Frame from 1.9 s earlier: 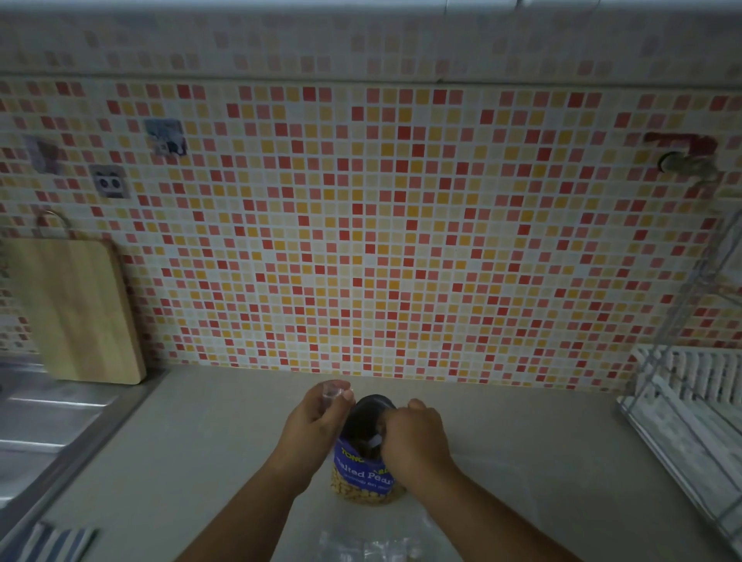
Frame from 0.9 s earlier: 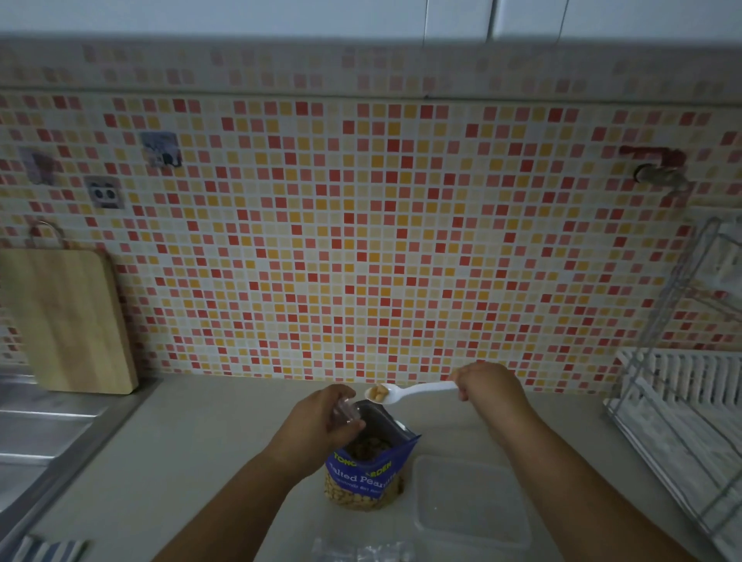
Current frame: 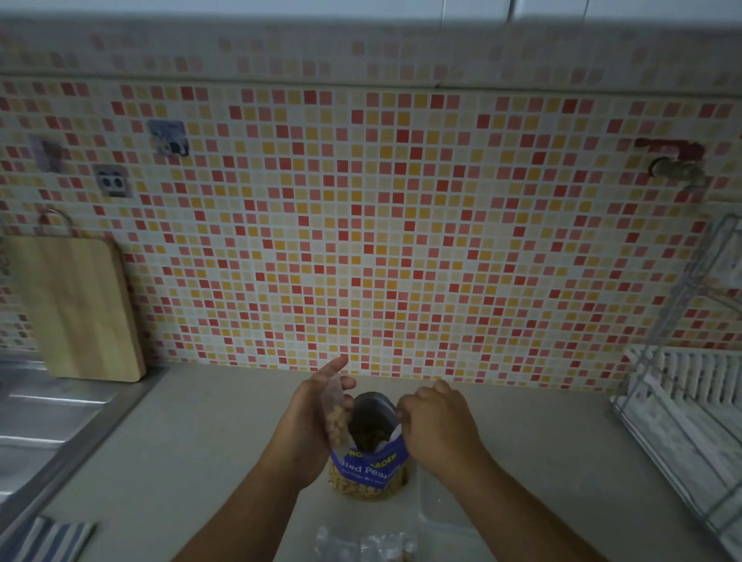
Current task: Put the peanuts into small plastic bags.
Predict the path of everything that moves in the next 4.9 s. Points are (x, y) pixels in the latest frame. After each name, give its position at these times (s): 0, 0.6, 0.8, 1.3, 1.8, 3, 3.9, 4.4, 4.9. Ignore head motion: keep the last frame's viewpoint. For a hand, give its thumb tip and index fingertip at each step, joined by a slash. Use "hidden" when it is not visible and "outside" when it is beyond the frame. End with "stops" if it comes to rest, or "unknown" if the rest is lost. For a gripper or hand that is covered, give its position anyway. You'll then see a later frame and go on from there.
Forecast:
white plastic spoon: (395, 433) (407, 435) (407, 435) (407, 435) (407, 435) (407, 435) (402, 435) (376, 410) (370, 436)
small clear plastic bag: (337, 419) (354, 531) outside outside outside stops
small clear plastic bag: hidden outside outside outside outside (363, 477) (345, 446) (337, 409) (341, 414)
left hand: (336, 374)/(357, 366) (363, 433)/(390, 436) (355, 471)/(381, 494) (326, 558)/(332, 526) (301, 543)/(303, 536) (403, 510)/(380, 426) (372, 460)/(369, 417) (350, 406)/(350, 393) (355, 413)/(355, 408)
right hand: (400, 407)/(397, 403) (384, 426)/(380, 442) (384, 471)/(383, 488) (374, 530)/(375, 539) (363, 536)/(373, 520) (385, 460)/(362, 453) (409, 403)/(402, 388) (399, 402)/(389, 388) (382, 425)/(379, 414)

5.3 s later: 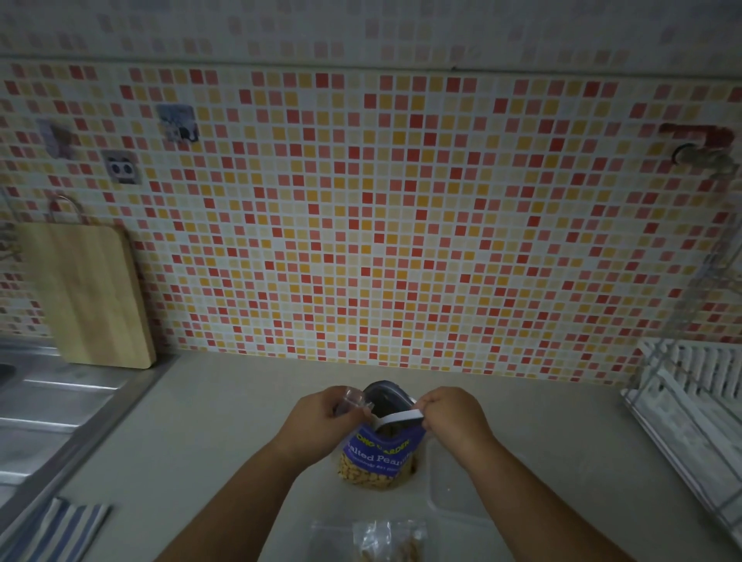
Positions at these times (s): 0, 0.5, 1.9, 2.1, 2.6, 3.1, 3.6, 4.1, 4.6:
white plastic spoon: (397, 417) (424, 403) (401, 347) (414, 359) (388, 432) (397, 419) (427, 384) (423, 387) (395, 377)
small clear plastic bag: (352, 402) (348, 406) (374, 381) (344, 376) (339, 391) (338, 395) (363, 397) (385, 395) (385, 392)
left hand: (367, 401)/(368, 396) (364, 410)/(356, 382) (381, 388)/(380, 378) (353, 373)/(359, 362) (351, 385)/(358, 380) (348, 380)/(354, 375) (373, 399)/(368, 379) (393, 408)/(386, 383) (396, 401)/(386, 379)
right hand: (423, 415)/(418, 416) (466, 401)/(457, 399) (422, 316)/(406, 315) (437, 331)/(426, 328) (399, 419)/(398, 409) (430, 423)/(430, 421) (480, 387)/(467, 380) (472, 380)/(457, 368) (412, 340)/(403, 351)

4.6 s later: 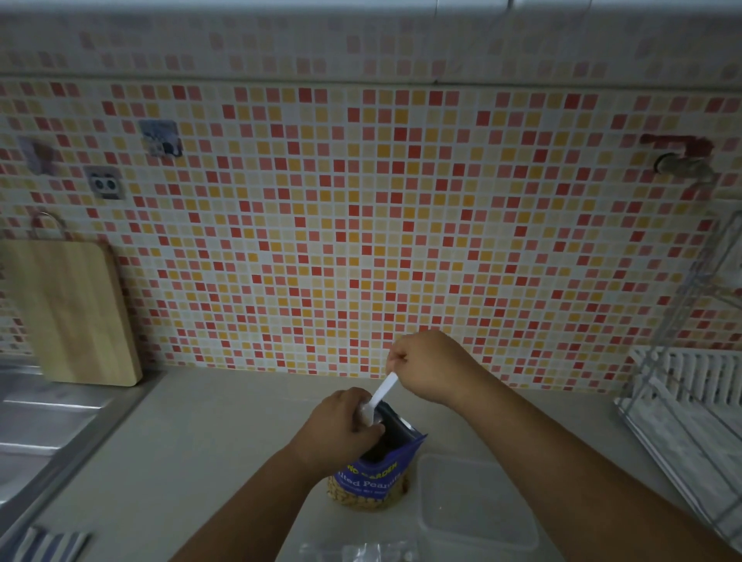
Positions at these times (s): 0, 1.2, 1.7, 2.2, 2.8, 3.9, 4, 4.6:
white plastic spoon: (380, 394) (405, 453) (405, 453) (405, 453) (405, 453) (397, 451) (400, 444) (392, 443)
small clear plastic bag: (364, 415) (362, 491) outside outside (342, 560) stops
small clear plastic bag: (321, 554) (321, 554) outside outside (333, 521) (353, 448) (352, 445) (341, 420)
left hand: (383, 418)/(373, 395) (356, 448)/(383, 440) outside/(312, 524) (266, 535)/(260, 552) (340, 529)/(308, 532) (372, 456)/(372, 410) (372, 454)/(370, 411) (359, 419)/(352, 390)
right hand: (398, 355)/(390, 366) (369, 449)/(366, 463) (378, 543)/(384, 561) (341, 551)/(349, 555) (341, 505)/(354, 517) (403, 413)/(391, 401) (411, 428)/(407, 410) (394, 432)/(385, 416)

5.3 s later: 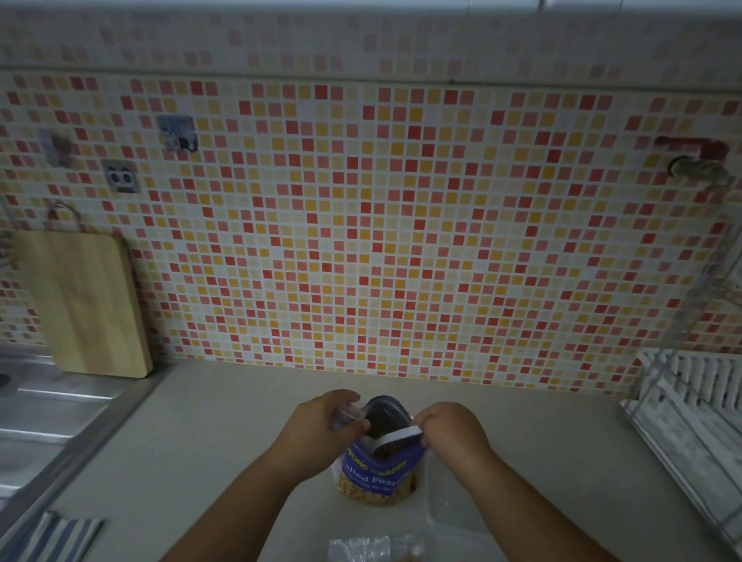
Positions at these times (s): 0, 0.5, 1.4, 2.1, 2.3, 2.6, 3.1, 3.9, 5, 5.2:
white plastic spoon: (394, 437) (426, 413) (395, 388) (393, 445) (388, 447) (394, 438) (424, 412) (384, 390) (422, 445) (422, 445)
small clear plastic bag: (347, 417) (355, 419) (379, 413) (340, 401) (344, 403) (344, 402) (354, 415) (374, 410) (394, 434) (405, 434)
left hand: (367, 414)/(362, 389) (369, 429)/(365, 389) (391, 418)/(383, 393) (355, 389)/(358, 375) (361, 395)/(363, 381) (360, 393)/(362, 381) (373, 418)/(366, 392) (389, 409)/(377, 387) (382, 380)/(394, 390) (391, 381)/(397, 392)
right hand: (426, 438)/(423, 444) (474, 417)/(460, 409) (411, 351)/(400, 358) (402, 430)/(402, 417) (401, 430)/(393, 422) (425, 424)/(414, 429) (474, 419)/(460, 415) (395, 355)/(385, 356) (408, 391)/(403, 404) (417, 388)/(413, 396)

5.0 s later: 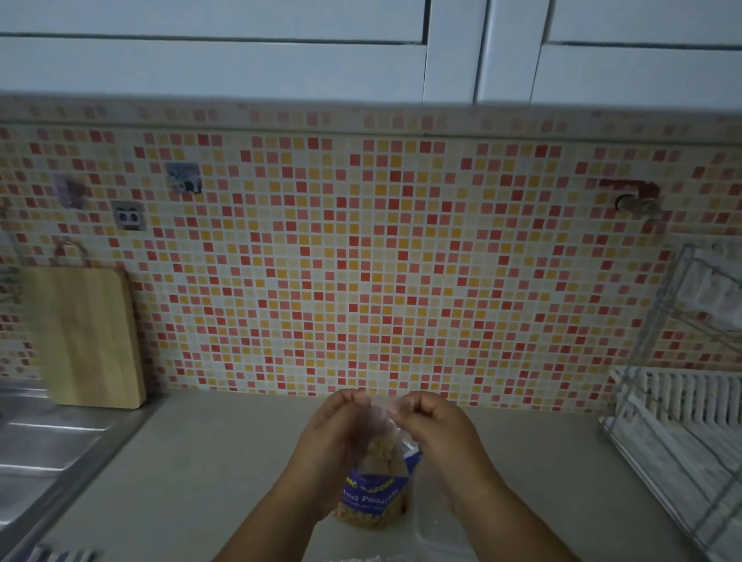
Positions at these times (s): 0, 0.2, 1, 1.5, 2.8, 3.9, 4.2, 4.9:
small clear plastic bag: outside outside outside outside outside (356, 537) (357, 536) outside
small clear plastic bag: (378, 438) (388, 438) (382, 450) (370, 463) outside outside stops
left hand: (368, 394)/(380, 404) (377, 395)/(383, 406) (365, 405)/(374, 416) (347, 411)/(356, 423) (290, 561)/outside (357, 504)/(361, 506) (353, 495)/(360, 503) (326, 529)/(329, 540)
right hand: (392, 403)/(387, 415) (400, 401)/(396, 407) (385, 409)/(387, 420) (392, 417)/(393, 435) (366, 549)/(364, 551) (363, 506)/(368, 511) (365, 496)/(367, 506) (370, 530)/(375, 551)

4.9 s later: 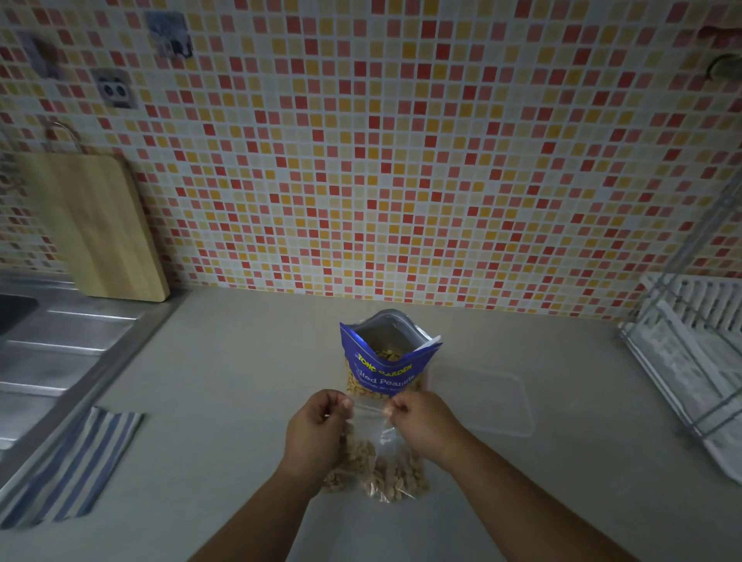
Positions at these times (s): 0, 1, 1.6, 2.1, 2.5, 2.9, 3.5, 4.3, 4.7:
small clear plastic bag: (377, 479) (396, 431) (383, 405) (385, 401) (378, 414) (371, 451) (374, 478) stops
small clear plastic bag: (364, 443) (354, 468) (353, 479) stops
small clear plastic bag: (334, 479) (334, 479) (334, 479) (334, 479) (334, 479) (320, 460) (308, 444) (336, 484) (336, 484)
small clear plastic bag: (395, 479) (395, 479) (395, 479) (395, 479) (395, 479) (395, 479) (402, 455) (394, 419) (395, 416)
left hand: (347, 404)/(351, 413) (341, 432)/(341, 427) (376, 390)/(378, 396) (379, 376)/(383, 383) (362, 389)/(370, 389) (353, 410)/(358, 416) (346, 437)/(348, 422) (382, 398)/(384, 402) (388, 397)/(389, 406)
right hand: (387, 407)/(392, 422) (408, 418)/(405, 424) (392, 403)/(398, 395) (387, 379)/(393, 384) (394, 397)/(401, 403) (393, 416)/(402, 425) (405, 428)/(410, 443) (411, 409)/(413, 399) (401, 397)/(404, 404)

